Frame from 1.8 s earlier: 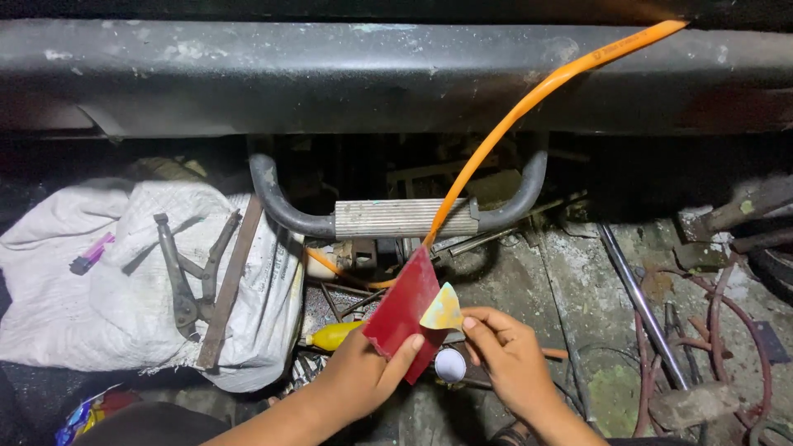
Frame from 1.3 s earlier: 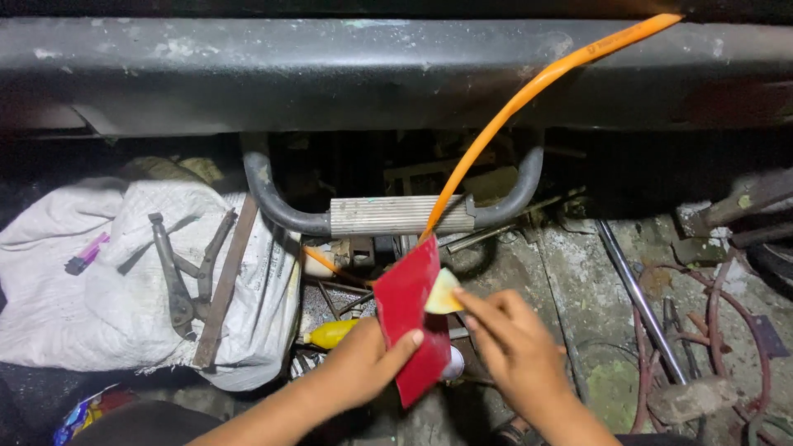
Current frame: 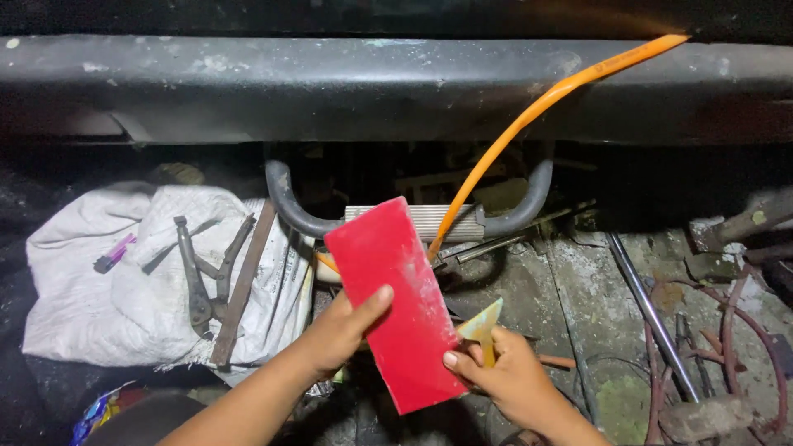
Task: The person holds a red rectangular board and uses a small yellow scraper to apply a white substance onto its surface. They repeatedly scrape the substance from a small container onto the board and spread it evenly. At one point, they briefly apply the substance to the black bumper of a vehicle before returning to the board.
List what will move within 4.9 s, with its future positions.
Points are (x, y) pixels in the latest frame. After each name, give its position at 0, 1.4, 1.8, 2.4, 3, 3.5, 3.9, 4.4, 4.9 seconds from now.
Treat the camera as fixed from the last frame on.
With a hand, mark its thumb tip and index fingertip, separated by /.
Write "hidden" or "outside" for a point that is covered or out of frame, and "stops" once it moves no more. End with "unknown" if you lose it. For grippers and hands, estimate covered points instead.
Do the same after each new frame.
red rectangular board: (398, 305) (434, 350) (399, 293) (387, 284) (401, 312) (441, 364) (392, 286) (402, 303) (401, 304)
small yellow scraper: (484, 331) (462, 308) (456, 302) (445, 302) (440, 309) (455, 289) (451, 307) (445, 304) (440, 300)
left hand: (387, 290)/(404, 283) (437, 367)/(430, 379) (390, 292)/(403, 316) (385, 295)/(398, 313) (399, 315)/(414, 329) (438, 366)/(452, 367) (386, 290)/(402, 291) (403, 316)/(416, 321) (409, 324)/(420, 314)
right hand: (449, 354)/(486, 363) (472, 318)/(466, 339) (479, 333)/(465, 296) (461, 331)/(448, 300) (452, 331)/(442, 305) (466, 319)/(461, 286) (467, 335)/(455, 305) (459, 332)/(448, 299) (451, 327)/(443, 297)

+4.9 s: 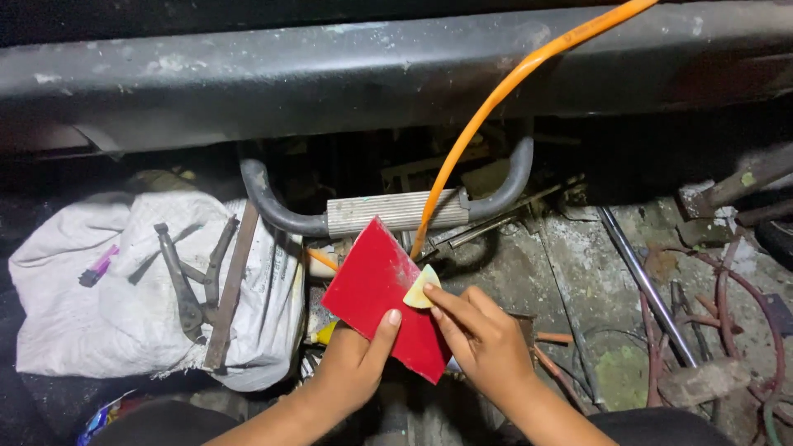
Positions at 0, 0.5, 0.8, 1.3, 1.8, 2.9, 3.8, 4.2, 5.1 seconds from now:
red rectangular board: (388, 297) (384, 296) (393, 292) (374, 279) (374, 292) (414, 336) (357, 276) (378, 296) (397, 318)
small yellow scraper: (426, 291) (419, 286) (422, 284) (446, 275) (422, 306) (455, 279) (439, 304) (435, 309) (434, 314)
left hand: (396, 317)/(409, 306) (399, 320)/(404, 295) (403, 317)/(401, 324) (373, 289)/(386, 301) (379, 297)/(392, 300) (416, 341)/(425, 340) (364, 288)/(376, 287) (385, 309)/(392, 299) (402, 330)/(409, 324)
right hand: (440, 317)/(429, 288) (425, 304)/(416, 282) (425, 302)/(418, 282) (456, 297)/(446, 269) (438, 330)/(425, 302) (470, 306)/(461, 275) (448, 311)/(445, 323) (442, 317)/(447, 322) (442, 317)/(447, 324)

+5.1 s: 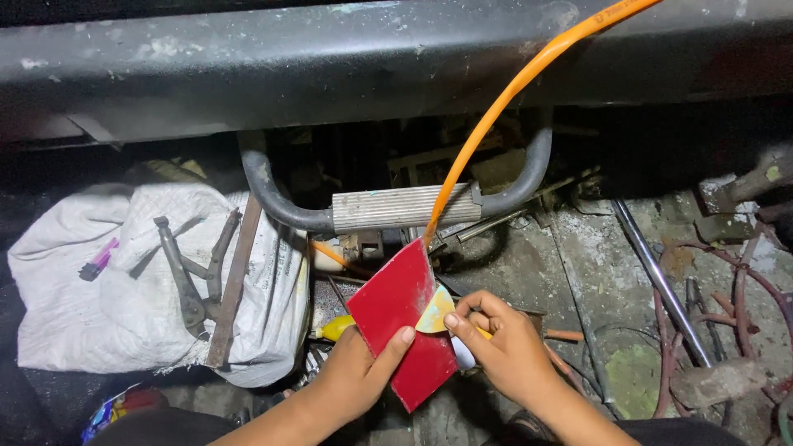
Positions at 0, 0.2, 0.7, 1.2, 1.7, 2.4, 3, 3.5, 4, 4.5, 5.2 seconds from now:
red rectangular board: (404, 318) (404, 321) (413, 328) (349, 266) (375, 299) (422, 344) (375, 296) (416, 340) (368, 279) (401, 316) (411, 326)
small yellow scraper: (442, 315) (441, 316) (485, 276) (445, 296) (438, 296) (461, 278) (440, 300) (480, 264) (464, 298) (452, 295) (455, 296)
left hand: (409, 333)/(416, 325) (410, 333)/(419, 327) (414, 335)/(422, 349) (341, 274)/(356, 255) (372, 297)/(388, 301) (425, 354)/(427, 357) (373, 298)/(384, 291) (420, 346)/(419, 354) (371, 290)/(381, 284) (406, 319)/(417, 312) (418, 332)/(428, 325)
right hand: (450, 318)/(455, 325) (451, 317)/(455, 324) (498, 293)/(492, 280) (465, 328)/(448, 294) (458, 328)/(440, 297) (476, 314)/(465, 279) (458, 331)/(442, 299) (492, 298)/(484, 264) (477, 307)/(473, 321) (463, 304)/(459, 320) (465, 305)/(460, 318)

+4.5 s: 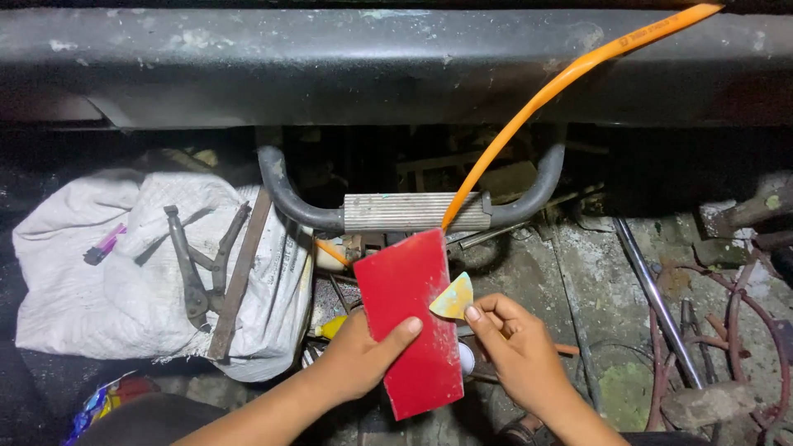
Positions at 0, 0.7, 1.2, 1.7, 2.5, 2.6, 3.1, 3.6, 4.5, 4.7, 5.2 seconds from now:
red rectangular board: (410, 320) (420, 331) (411, 310) (354, 257) (405, 306) (408, 309) (435, 328) (378, 242) (426, 305) (423, 314) (408, 302)
small yellow scraper: (460, 302) (463, 303) (493, 271) (436, 309) (438, 304) (439, 307) (469, 272) (453, 289) (461, 273) (483, 253) (447, 283)
left hand: (416, 323)/(425, 316) (427, 337)/(436, 330) (415, 310)/(414, 330) (352, 256)/(363, 247) (411, 309)/(421, 307) (414, 314)/(424, 314) (443, 339)/(448, 348) (386, 250)/(394, 264) (431, 317)/(433, 320) (429, 317)/(430, 334) (394, 274)/(412, 275)
right hand: (471, 312)/(466, 327) (473, 313)/(467, 325) (503, 288)/(492, 291) (456, 339)/(443, 300) (454, 331)/(441, 298) (453, 333)/(441, 301) (478, 302)/(472, 267) (459, 294)/(450, 305) (465, 284)/(467, 283) (490, 267)/(490, 266) (467, 304)/(456, 277)

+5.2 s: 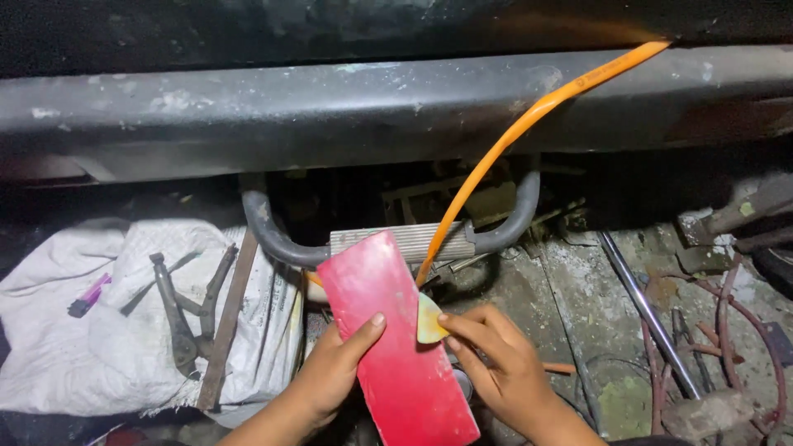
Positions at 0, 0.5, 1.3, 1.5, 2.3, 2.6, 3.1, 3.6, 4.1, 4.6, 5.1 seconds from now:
red rectangular board: (398, 343) (349, 318) (387, 336) (399, 334) (355, 305) (379, 329) (395, 344) (428, 380) (385, 335) (385, 343) (395, 343)
small yellow scraper: (435, 323) (449, 321) (444, 330) (444, 329) (442, 331) (435, 333) (437, 338) (462, 310) (466, 314) (457, 309) (439, 333)
left hand: (382, 317)/(401, 314) (312, 294)/(328, 272) (400, 353)/(403, 346) (405, 354)/(409, 348) (358, 319)/(370, 302) (380, 338)/(398, 336) (407, 365)/(411, 351) (437, 394)/(423, 417) (381, 334)/(395, 342) (371, 324)/(385, 318) (369, 317)/(390, 303)
right hand: (456, 343)/(443, 316) (475, 343)/(459, 315) (454, 339)/(450, 329) (455, 338)/(452, 331) (455, 342)/(453, 318) (445, 346)/(445, 317) (448, 346)/(445, 322) (474, 326)/(473, 296) (479, 330)/(473, 311) (466, 334)/(463, 309) (447, 353)/(440, 313)

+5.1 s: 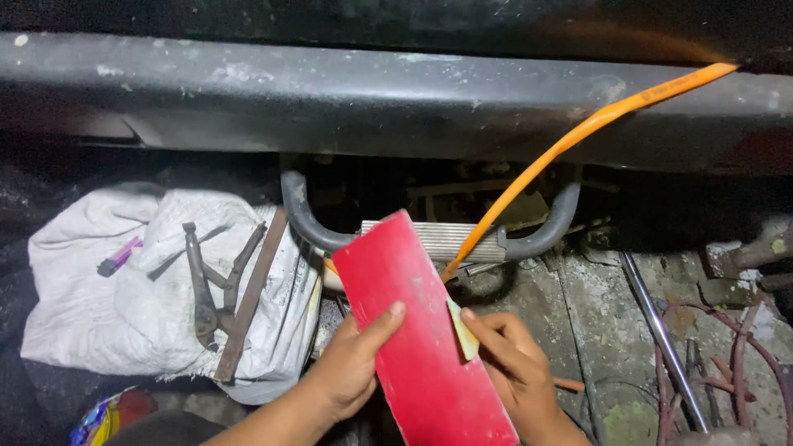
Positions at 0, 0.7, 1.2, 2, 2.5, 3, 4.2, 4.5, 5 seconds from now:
red rectangular board: (421, 337) (374, 280) (389, 305) (418, 330) (426, 329) (412, 340) (412, 324) (429, 344) (393, 311)
small yellow scraper: (466, 332) (468, 318) (459, 320) (459, 326) (461, 324) (484, 313) (459, 323) (471, 318) (453, 322)
left hand: (399, 308)/(418, 296) (388, 298)/(393, 284) (409, 322)/(405, 299) (434, 349)/(430, 354) (434, 351)/(431, 357) (404, 315)/(411, 306) (425, 348)/(413, 353) (432, 365)/(410, 380) (399, 308)/(405, 301)
right hand: (472, 354)/(470, 313) (472, 331)/(467, 338) (461, 331)/(460, 348) (463, 336)/(459, 355) (464, 335)/(454, 353) (495, 327)/(480, 307) (464, 335)/(460, 332) (478, 333)/(472, 319) (481, 343)/(458, 315)

